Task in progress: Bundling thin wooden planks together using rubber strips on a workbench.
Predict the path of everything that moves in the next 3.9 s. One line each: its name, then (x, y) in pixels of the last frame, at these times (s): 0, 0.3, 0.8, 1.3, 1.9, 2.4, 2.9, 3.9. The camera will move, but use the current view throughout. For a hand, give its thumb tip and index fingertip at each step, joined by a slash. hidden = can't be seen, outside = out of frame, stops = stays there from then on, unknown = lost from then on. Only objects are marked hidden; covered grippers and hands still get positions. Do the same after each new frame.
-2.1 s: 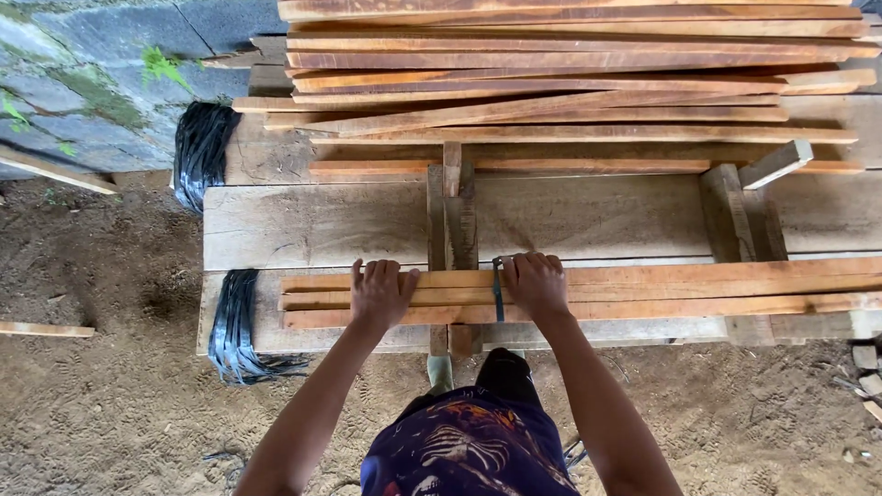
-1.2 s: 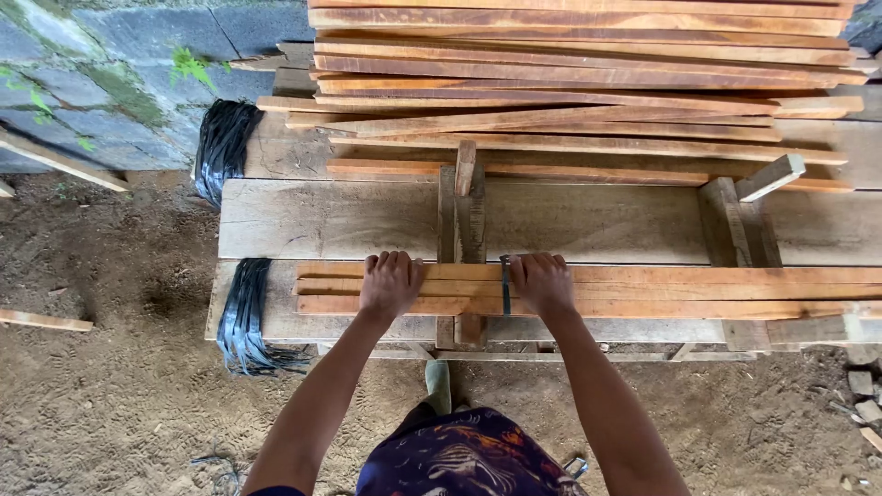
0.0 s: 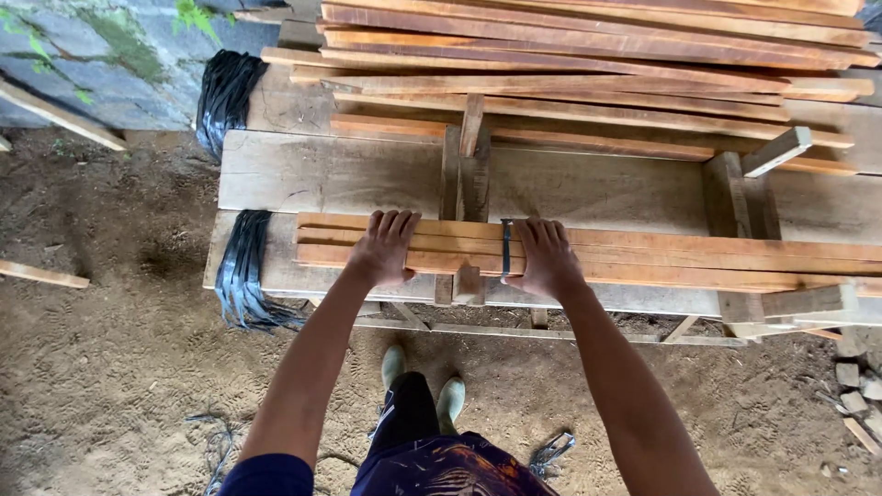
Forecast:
bundle of thin wooden planks: (615, 258) (600, 259) (595, 261) (569, 267) (551, 256) (552, 253) (557, 259) (658, 273)
black rubber strip: hidden hidden hidden hidden hidden hidden (232, 204) (452, 209)
left hand: (409, 276)/(417, 213) (414, 278)/(419, 217) (348, 235)/(289, 225) (335, 243)/(314, 221) (294, 228)/(296, 233) (252, 237)/(243, 242) (215, 196)/(227, 207) (433, 185)/(429, 193)
right hand: (508, 279)/(516, 221) (515, 267)/(517, 223) (462, 236)/(493, 210) (363, 283)/(382, 215) (368, 273)/(385, 213) (370, 271)/(386, 212) (375, 271)/(388, 212) (472, 230)/(467, 230)

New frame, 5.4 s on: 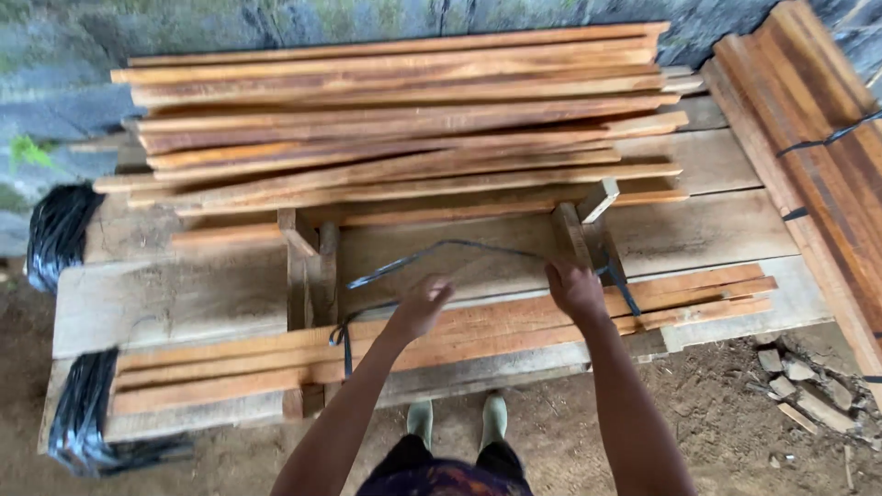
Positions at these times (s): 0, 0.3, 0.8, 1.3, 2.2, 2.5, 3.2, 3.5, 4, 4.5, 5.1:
black rubber strip: (517, 252) (538, 259) (527, 268) (524, 265) (528, 284) (523, 285) (566, 280) (564, 320) (552, 322) (576, 304) (570, 295)
left hand: (455, 282)/(449, 279) (473, 307)/(451, 301) (494, 331)/(469, 306) (524, 356)/(498, 296) (519, 377)/(522, 344) (510, 342)/(500, 340) (527, 361)/(541, 353) (545, 360)/(547, 365) (550, 377)/(560, 367) (556, 357)/(568, 343) (563, 288)/(578, 272)
right hand: (540, 262)/(545, 267) (542, 268)/(541, 263) (540, 276)/(535, 275) (540, 275)/(531, 270) (534, 277)/(536, 286) (535, 280)/(541, 292) (542, 269)/(540, 268) (543, 300)/(547, 286) (564, 365)/(559, 341) (591, 325)/(598, 334) (570, 224)/(557, 254)

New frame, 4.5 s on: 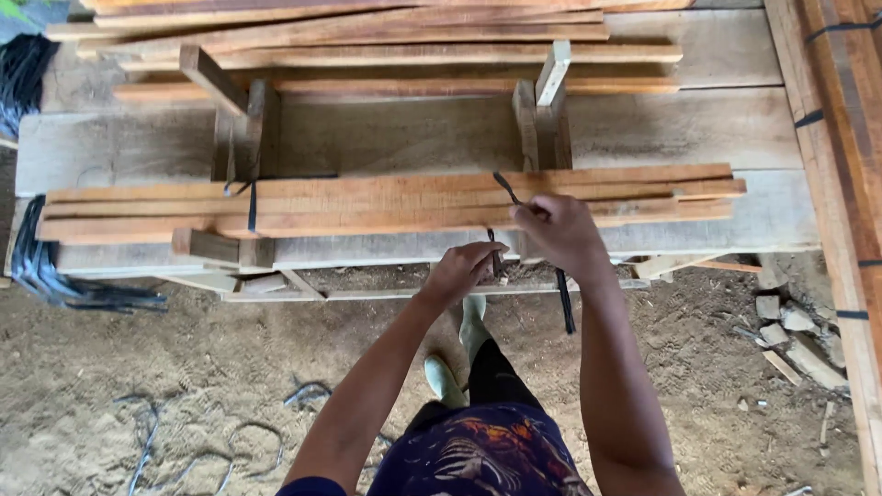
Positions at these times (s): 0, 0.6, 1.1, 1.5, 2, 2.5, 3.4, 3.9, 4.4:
black rubber strip: (510, 197) (510, 190) (504, 193) (510, 190) (517, 185) (508, 196) (511, 185) (520, 180) (522, 180)
left hand: (489, 257)/(503, 244) (505, 182)/(522, 164) (496, 118)/(507, 146) (509, 123)/(503, 125) (523, 183)/(513, 185) (504, 169)/(508, 180) (503, 145)/(490, 147) (521, 135)/(522, 154) (504, 156)/(503, 159)
right hand: (512, 216)/(525, 230) (522, 107)/(505, 144) (507, 162)/(496, 171) (505, 166)/(526, 166) (520, 135)/(517, 146) (530, 166)/(514, 163) (523, 160)/(515, 152) (530, 147)/(535, 147) (531, 137)/(532, 135)

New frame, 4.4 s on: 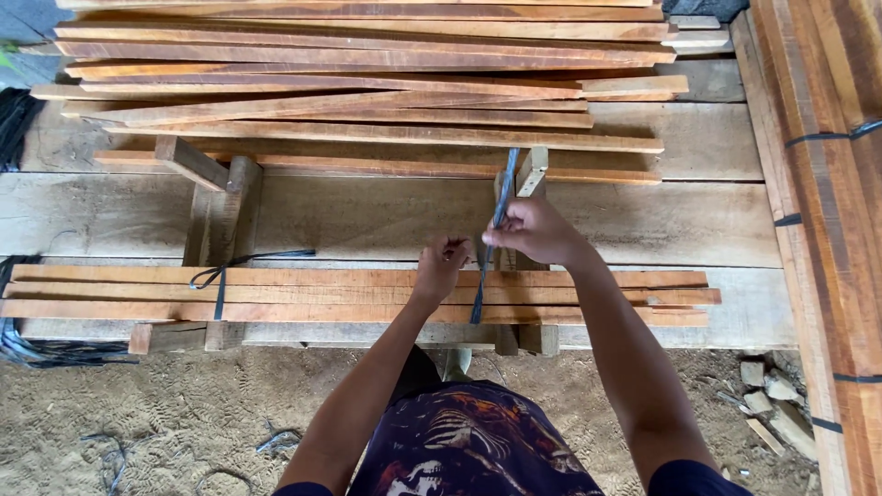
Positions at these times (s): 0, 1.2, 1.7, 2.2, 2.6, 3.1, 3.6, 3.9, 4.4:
left hand: (468, 245)/(469, 245) (474, 254)/(466, 273) (475, 266)/(470, 263) (457, 259)/(458, 274) (452, 248)/(453, 252) (451, 246)/(465, 259) (470, 236)/(480, 255) (458, 249)/(469, 265) (469, 263)/(479, 273)
right hand: (490, 239)/(493, 234) (495, 259)/(495, 247) (485, 278)/(487, 270) (474, 248)/(491, 260) (472, 223)/(472, 227) (487, 211)/(478, 223) (483, 221)/(484, 226) (486, 201)/(480, 219) (474, 209)/(470, 229)

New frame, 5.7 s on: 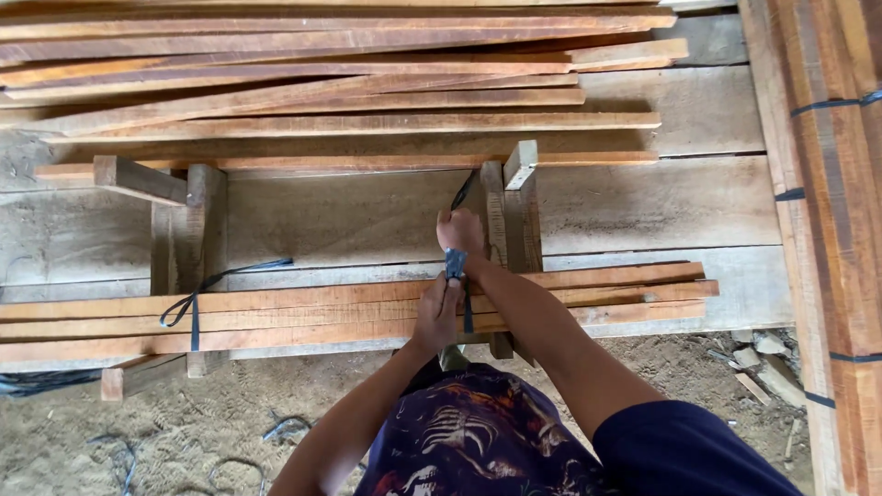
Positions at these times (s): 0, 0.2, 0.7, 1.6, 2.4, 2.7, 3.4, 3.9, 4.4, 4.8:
left hand: (451, 275)/(464, 295) (449, 267)/(463, 287) (455, 263)/(467, 278) (452, 267)/(461, 287) (453, 256)/(456, 276) (438, 245)/(444, 263) (462, 297)/(459, 283) (474, 277)/(468, 299) (474, 287)/(465, 279) (473, 283)/(466, 278)
right hand: (447, 210)/(449, 234) (443, 216)/(445, 235) (445, 211)/(447, 229) (445, 214)/(445, 235) (485, 207)/(483, 236) (486, 288)/(490, 308) (478, 300)/(484, 312) (492, 298)/(493, 317) (487, 286)/(487, 311) (452, 270)/(468, 236)

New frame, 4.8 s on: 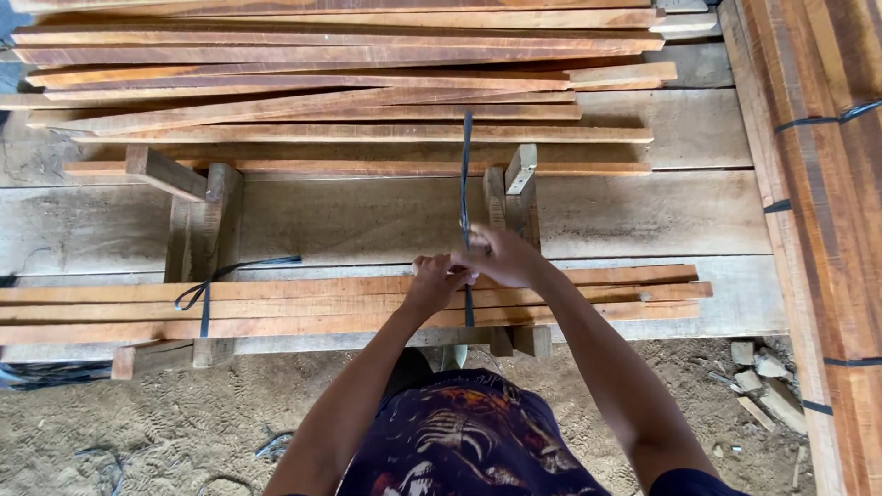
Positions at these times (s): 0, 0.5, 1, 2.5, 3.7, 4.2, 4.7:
left hand: (475, 276)/(468, 273) (474, 273)/(461, 273) (471, 273)/(464, 270) (467, 273)/(467, 267) (464, 266)/(461, 264) (463, 281)/(460, 297) (472, 296)/(460, 308)
right hand: (455, 257)/(470, 230) (465, 278)/(478, 266) (470, 275)/(472, 261) (474, 271)/(469, 269) (470, 263)/(474, 269) (453, 231)/(471, 237) (450, 231)/(467, 238)

